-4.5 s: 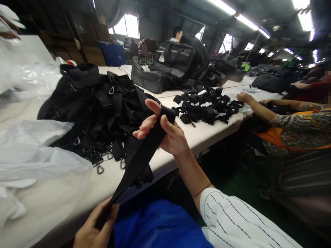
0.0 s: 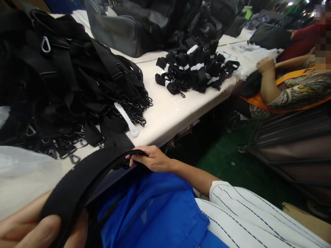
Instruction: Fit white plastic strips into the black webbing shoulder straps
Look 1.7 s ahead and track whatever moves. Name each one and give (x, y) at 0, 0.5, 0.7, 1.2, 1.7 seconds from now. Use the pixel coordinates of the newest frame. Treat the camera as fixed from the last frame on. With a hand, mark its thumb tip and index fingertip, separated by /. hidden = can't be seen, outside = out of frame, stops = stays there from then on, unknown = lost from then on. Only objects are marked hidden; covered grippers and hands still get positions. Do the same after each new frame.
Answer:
black webbing shoulder strap: (90, 169) (80, 174) (68, 168) (82, 151) (71, 160)
right hand: (131, 159)/(126, 164) (97, 175)/(90, 177) (107, 182)/(103, 186) (122, 159)/(110, 186) (122, 199)/(101, 201)

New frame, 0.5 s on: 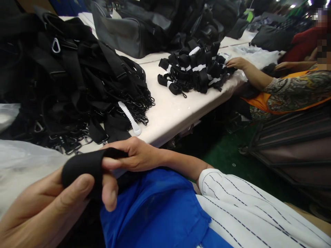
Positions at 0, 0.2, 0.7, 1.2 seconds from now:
black webbing shoulder strap: (90, 165) (78, 160) (91, 145) (80, 154)
right hand: (105, 167)/(99, 169) (114, 174)/(108, 180) (126, 155)/(115, 181) (127, 192)/(107, 194)

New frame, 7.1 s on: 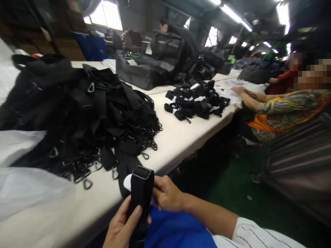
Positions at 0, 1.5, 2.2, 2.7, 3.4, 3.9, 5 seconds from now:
black webbing shoulder strap: (141, 196) (132, 193) (139, 220) (152, 239) (155, 239) (151, 244) (154, 232)
white serrated plastic strip: (129, 183) (120, 195) (141, 211) (156, 220) (157, 223) (154, 223) (151, 215)
left hand: (142, 206)/(143, 201) (134, 198)/(133, 197) (148, 223)/(150, 212) (149, 215)/(149, 212) (149, 219)/(152, 218) (151, 214)/(149, 218) (146, 212)/(146, 215)
right hand: (144, 189)/(146, 195) (139, 204)/(141, 197) (144, 211)/(141, 212) (148, 216)/(152, 212) (149, 218)/(151, 211) (150, 218)/(152, 215) (149, 212)/(158, 217)

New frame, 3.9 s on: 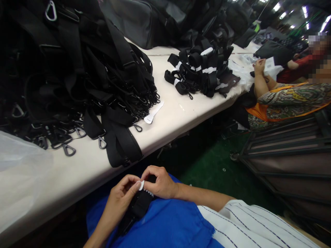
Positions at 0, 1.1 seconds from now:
black webbing shoulder strap: (140, 204) (143, 196)

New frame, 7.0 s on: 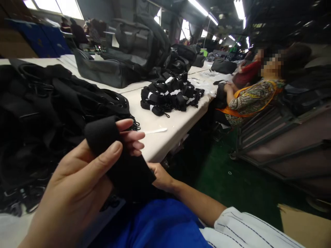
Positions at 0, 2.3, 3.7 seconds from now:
black webbing shoulder strap: (122, 162) (126, 161) (123, 193)
left hand: (117, 140)/(121, 124) (86, 148)/(96, 163) (112, 181)/(128, 173)
right hand: (139, 178)/(139, 176) (167, 167)/(161, 171) (125, 197)/(129, 184)

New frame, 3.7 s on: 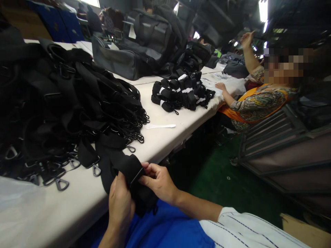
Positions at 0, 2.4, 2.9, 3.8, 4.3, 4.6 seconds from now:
black webbing shoulder strap: (134, 179) hidden (134, 192) (140, 214) (147, 224) (147, 226)
white serrated plastic strip: (160, 126) (132, 163) (120, 187) (135, 199) (145, 202) (144, 201)
right hand: (138, 183)/(139, 172) (143, 167)/(146, 167) (142, 193)/(145, 184) (145, 204)/(140, 203) (143, 202)/(144, 200) (142, 201)/(144, 201)

